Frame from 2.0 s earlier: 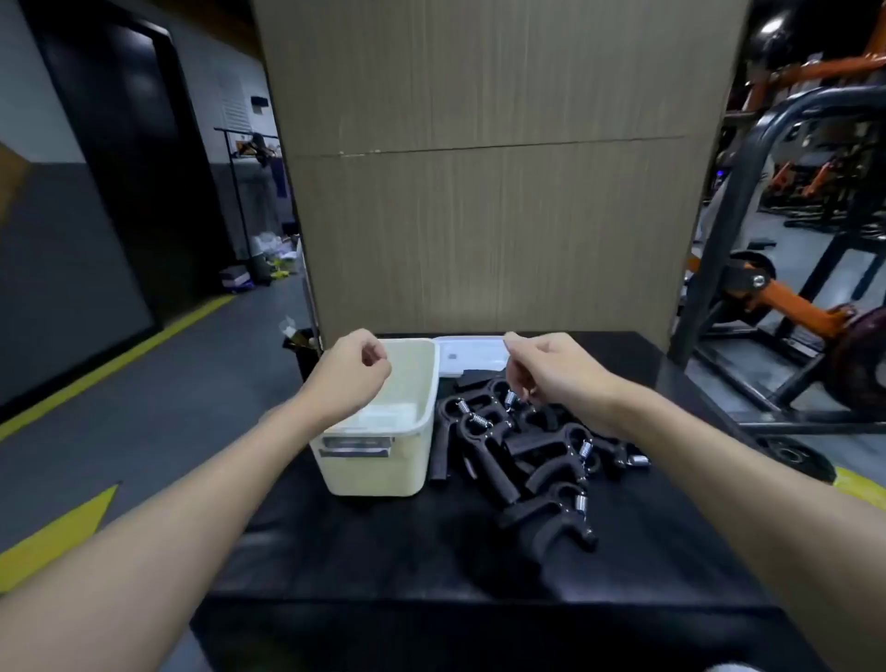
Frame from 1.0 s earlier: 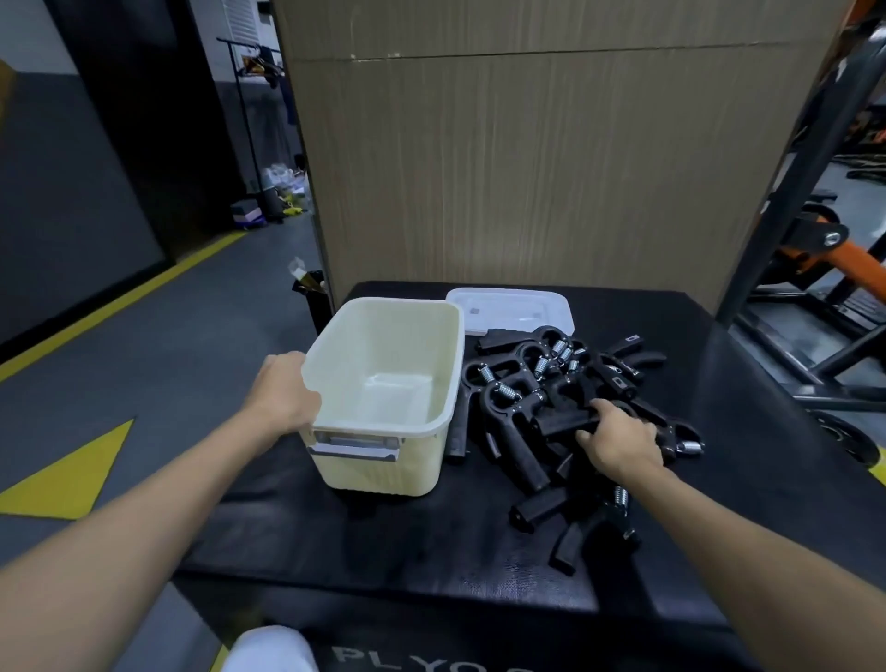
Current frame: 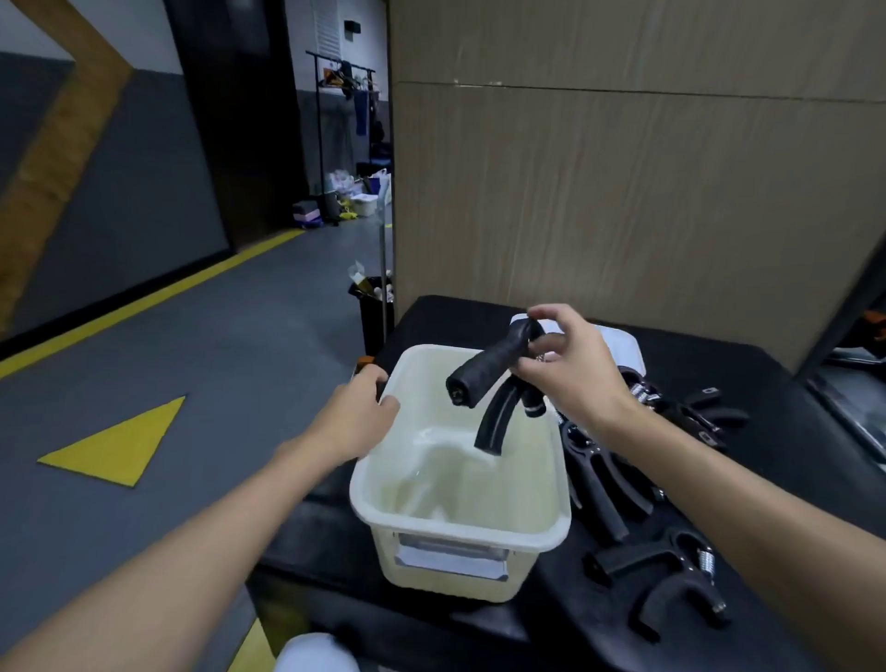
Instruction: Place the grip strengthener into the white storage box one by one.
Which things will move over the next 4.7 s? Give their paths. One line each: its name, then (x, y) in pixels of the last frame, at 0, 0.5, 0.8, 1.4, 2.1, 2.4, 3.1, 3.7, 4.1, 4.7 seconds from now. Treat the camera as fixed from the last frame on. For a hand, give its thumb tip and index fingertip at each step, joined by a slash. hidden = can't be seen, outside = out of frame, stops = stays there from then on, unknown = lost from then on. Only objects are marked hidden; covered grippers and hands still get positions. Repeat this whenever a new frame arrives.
white storage box: (461, 471) (411, 430) (435, 447) (435, 463) (442, 463) stops
black grip strengthener: (504, 377) (488, 396) (487, 419) (394, 460) (347, 458) (348, 458) (349, 461) (352, 464) (355, 464) (347, 461)
left hand: (389, 395)/(389, 388) (318, 383)/(265, 365) (329, 383)/(317, 375) (320, 406)/(351, 391) (317, 407)/(340, 385) (317, 406)/(340, 385) (321, 404)/(343, 393) stops
right hand: (515, 358)/(524, 314) (505, 373)/(499, 317) (509, 393)/(492, 348) (394, 430)/(402, 423) (348, 454)/(352, 433) (355, 445)/(354, 436) (361, 452)/(355, 441) (341, 467)/(356, 464) (346, 464)/(357, 471) (361, 453)/(359, 461)

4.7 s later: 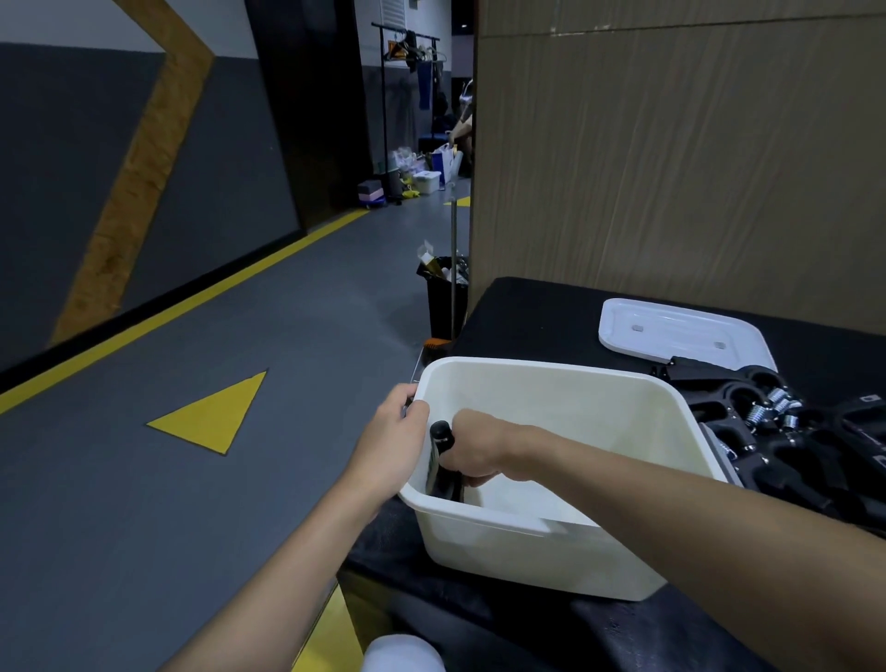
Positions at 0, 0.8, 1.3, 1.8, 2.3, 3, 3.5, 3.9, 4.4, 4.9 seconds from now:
white storage box: (556, 478) (576, 485) (580, 484) (592, 488) (595, 486) (593, 485) (594, 484) (597, 483) (593, 484) (544, 450)
black grip strengthener: (443, 464) (476, 483) stops
black grip strengthener: (797, 525) (797, 525) (812, 494) (726, 338) (536, 477) (488, 481) (490, 480) (501, 479) stops
left hand: (418, 403)/(441, 392) (442, 425)/(459, 401) (448, 426)/(463, 404) (451, 427)/(467, 406) (448, 428)/(463, 401) (449, 427)/(460, 397) (448, 427)/(461, 398) (449, 427)/(461, 395) (471, 383)/(479, 386) (440, 395)/(435, 415)
right hand: (455, 455)/(456, 464) (815, 437)/(807, 431) (797, 467)/(814, 480) (720, 346)/(714, 345) (562, 467)/(550, 473) (501, 495)/(500, 495) (499, 490)/(499, 494) (507, 477)/(506, 488) (584, 551)/(604, 567) (677, 445)/(633, 456)

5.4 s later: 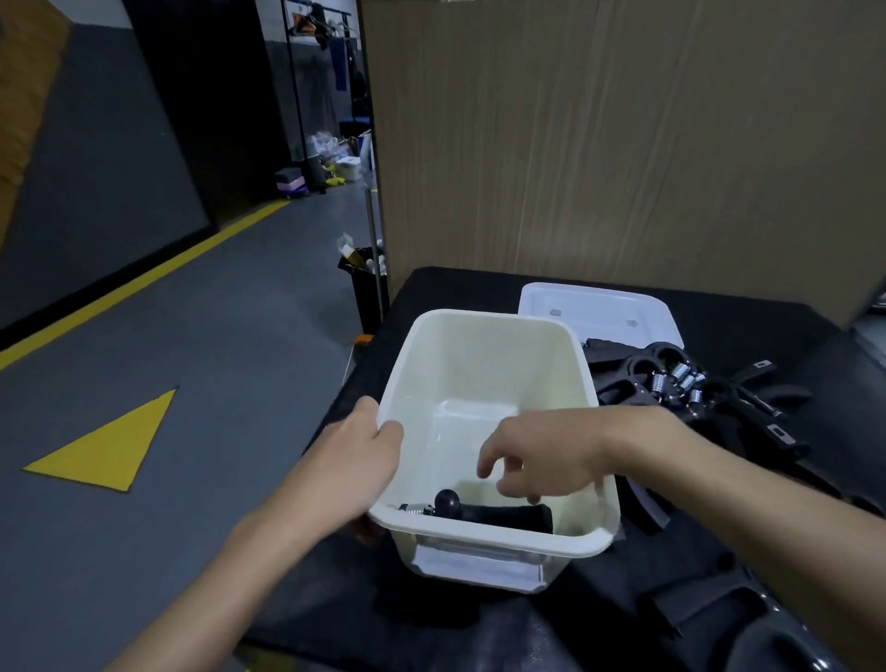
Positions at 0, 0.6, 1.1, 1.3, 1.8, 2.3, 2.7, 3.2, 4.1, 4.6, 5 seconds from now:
white storage box: (491, 446) (479, 446) (471, 469) (478, 469) (494, 474) (496, 473) (499, 474) stops
black grip strengthener: (621, 486) (621, 486) (621, 486) (621, 486) (706, 466) (568, 393) (455, 471) (449, 489) (427, 500) stops
left hand: (380, 421)/(373, 439) (378, 400)/(395, 406) (332, 398)/(359, 409) (315, 409)/(358, 386) (348, 423)/(336, 375) (327, 423)/(324, 378) stops
right hand: (498, 475)/(475, 475) (471, 443)/(457, 440) (636, 499)/(666, 505) (621, 508)/(666, 487) (708, 490)/(717, 465) (580, 393)/(616, 375) (467, 450)/(474, 437) (473, 496)/(464, 465) (426, 495)/(433, 510) (432, 496)/(436, 508) (430, 505)/(445, 524)

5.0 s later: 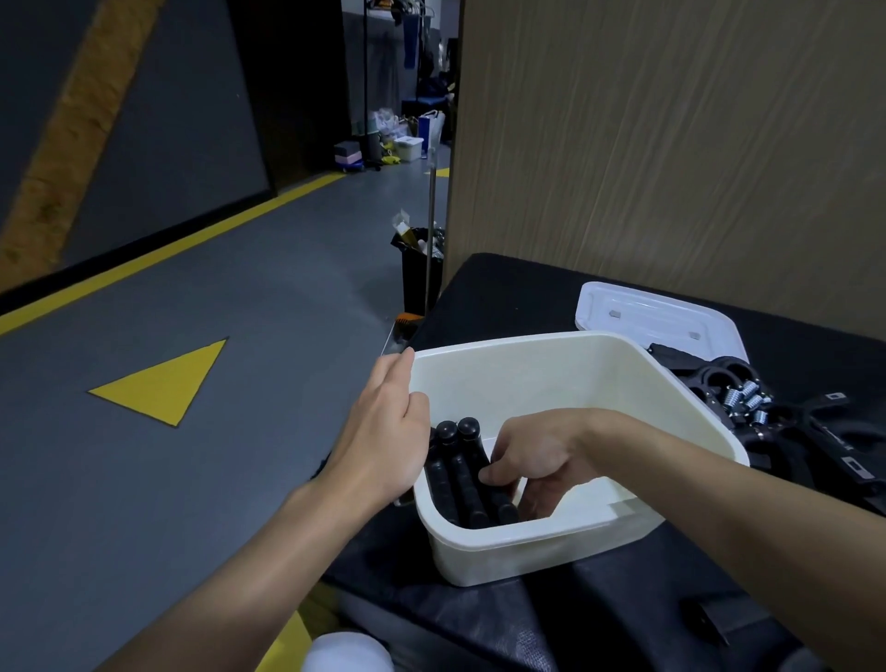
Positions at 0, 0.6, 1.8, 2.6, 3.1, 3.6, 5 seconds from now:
black grip strengthener: (486, 471) (494, 463) (493, 451) stops
black grip strengthener: (777, 632) (777, 632) (777, 632) (742, 602) outside (594, 377) (512, 453)
left hand: (405, 383)/(403, 338) (418, 371)/(422, 330) (422, 374)/(423, 366) (422, 375)/(425, 355) (424, 373)/(426, 339) (425, 383)/(436, 370) (426, 382)/(431, 344)
right hand: (487, 477)/(497, 498) (489, 469)/(501, 495) (723, 561)/(769, 534) (744, 570)/(780, 582) outside (611, 321)/(628, 320) (521, 461)/(523, 467)

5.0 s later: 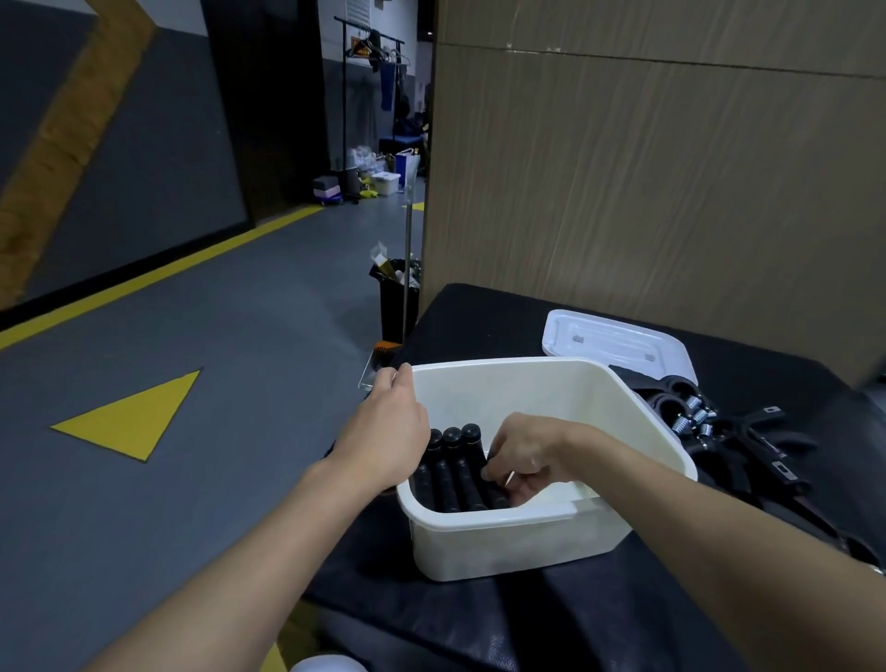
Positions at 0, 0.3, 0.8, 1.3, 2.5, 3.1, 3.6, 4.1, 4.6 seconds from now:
black grip strengthener: hidden hidden hidden (697, 436) (697, 312) (551, 437) (510, 459) stops
left hand: (402, 402)/(407, 368) (404, 398)/(407, 361) (402, 394)/(406, 377) (407, 384)/(423, 360) (406, 389)/(410, 351) (407, 390)/(415, 357) (408, 388)/(412, 350) stops
right hand: (491, 475)/(493, 481) (489, 475)/(495, 484) (517, 433)/(513, 446) (687, 425)/(696, 437) (724, 303)/(725, 277) (560, 402)/(561, 408) (508, 434)/(513, 438) (503, 466)/(506, 455) (504, 474)/(500, 454)

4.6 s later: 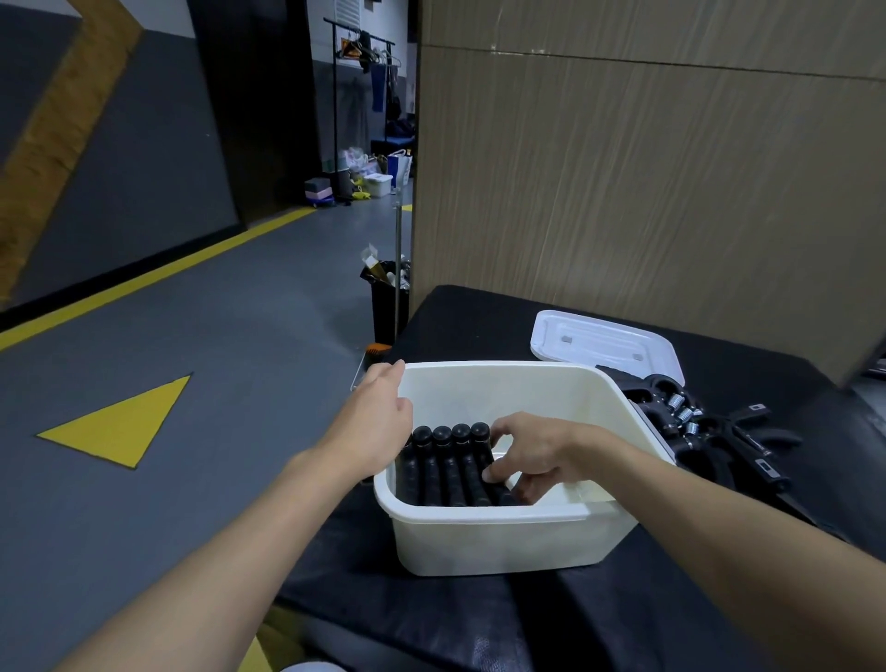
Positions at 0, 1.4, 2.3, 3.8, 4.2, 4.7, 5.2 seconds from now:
black grip strengthener: hidden (676, 454) (689, 371) (545, 422) (519, 458) (515, 464) (510, 462)
left hand: (392, 391)/(395, 354) (389, 390)/(397, 352) (393, 391)/(399, 352) (413, 400)/(394, 360) (396, 404)/(392, 381) (404, 402)/(405, 368) (418, 422)/(403, 358)
right hand: (489, 477)/(485, 456) (657, 470)/(663, 463) (725, 377)/(728, 362) (530, 379)/(533, 378) (508, 435)/(521, 435) (499, 453)/(499, 442) (513, 477)/(505, 484)

